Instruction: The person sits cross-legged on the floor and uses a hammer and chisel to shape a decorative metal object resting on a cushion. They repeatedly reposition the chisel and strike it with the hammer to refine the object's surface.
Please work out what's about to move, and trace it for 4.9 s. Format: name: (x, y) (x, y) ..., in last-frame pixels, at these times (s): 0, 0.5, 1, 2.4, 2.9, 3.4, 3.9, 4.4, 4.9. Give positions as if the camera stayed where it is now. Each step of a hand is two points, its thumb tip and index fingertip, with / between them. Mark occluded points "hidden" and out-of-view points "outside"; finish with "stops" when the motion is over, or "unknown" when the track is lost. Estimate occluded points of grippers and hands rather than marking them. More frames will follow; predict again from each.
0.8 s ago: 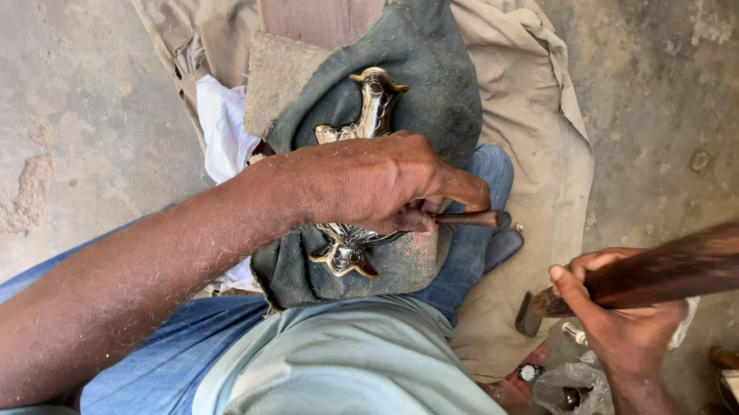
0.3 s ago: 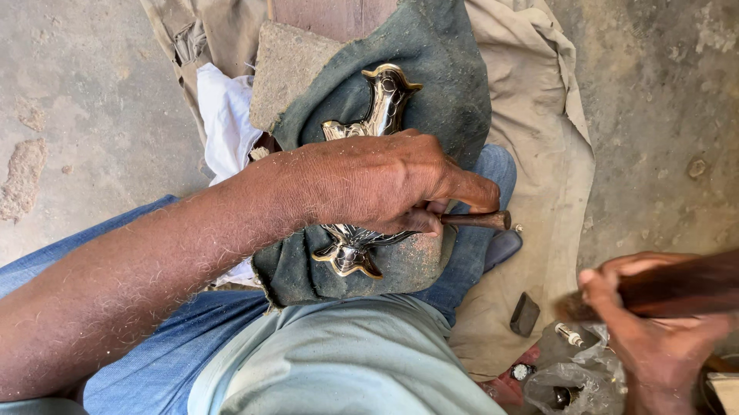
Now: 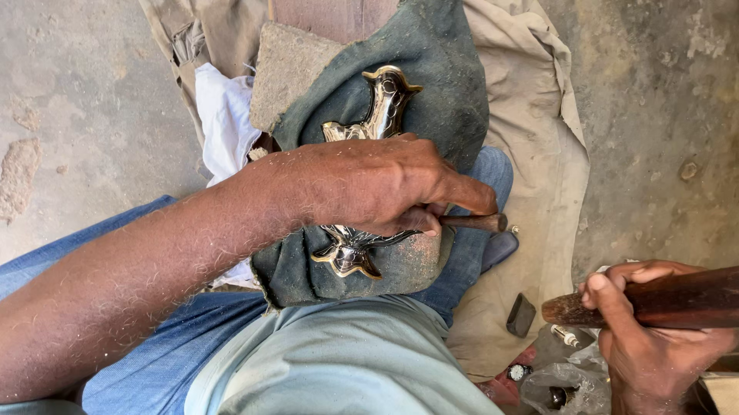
metal chisel: (460, 221) (455, 217) (460, 216) (452, 220) (445, 218) (446, 216) (439, 216) (445, 224) (446, 231)
dark wooden mallet stick: (664, 302) (676, 305) (603, 355) (534, 236) (641, 239) (645, 258) (641, 232) (627, 236) (535, 239)
left hand: (444, 242)/(503, 217) (434, 237)/(492, 208) (442, 237)/(476, 201) (416, 235)/(469, 204) (427, 237)/(459, 202) (422, 232)/(463, 199) (423, 234)/(458, 195) (421, 238)/(458, 208) (408, 251)/(459, 219)
right hand: (614, 276)/(643, 271) (597, 276)/(624, 281) (482, 315)/(508, 298) (546, 271)/(567, 249) (561, 258)/(579, 241) (559, 259)/(588, 252) (558, 254)/(577, 249) (550, 259)/(568, 251) (553, 263)/(573, 256)

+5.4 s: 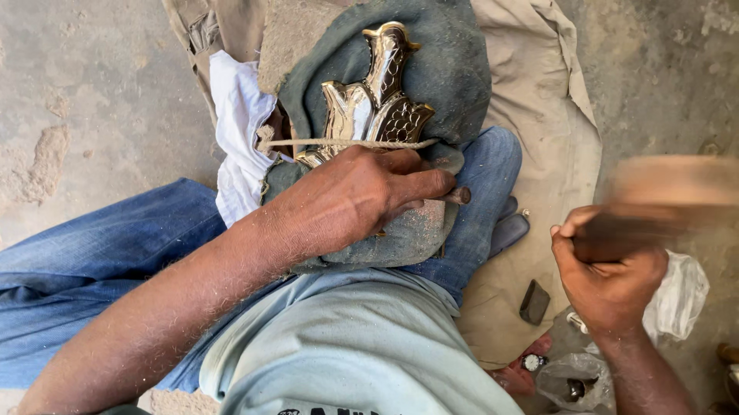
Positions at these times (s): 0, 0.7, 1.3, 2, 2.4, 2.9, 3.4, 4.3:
metal chisel: (445, 194) (442, 201) (438, 209) (433, 209) (436, 210) (440, 216) (424, 220) (396, 197)
dark wooden mallet stick: (647, 210) (611, 227) (671, 267) (598, 248) (657, 270) (529, 247) (514, 245) (511, 203)
left hand: (420, 211)/(462, 187) (414, 210)/(453, 193) (397, 211)/(450, 200) (388, 210)/(440, 202) (393, 206)/(447, 201) (394, 208)/(445, 207) (386, 208)/(427, 205) (378, 213)/(389, 195)
right hand: (563, 234)/(578, 225) (564, 245)/(569, 237) (566, 243)/(586, 238) (556, 249)/(566, 238) (553, 245)/(574, 239) (553, 248)/(567, 242) (557, 245)/(570, 242) (569, 210)/(576, 197)

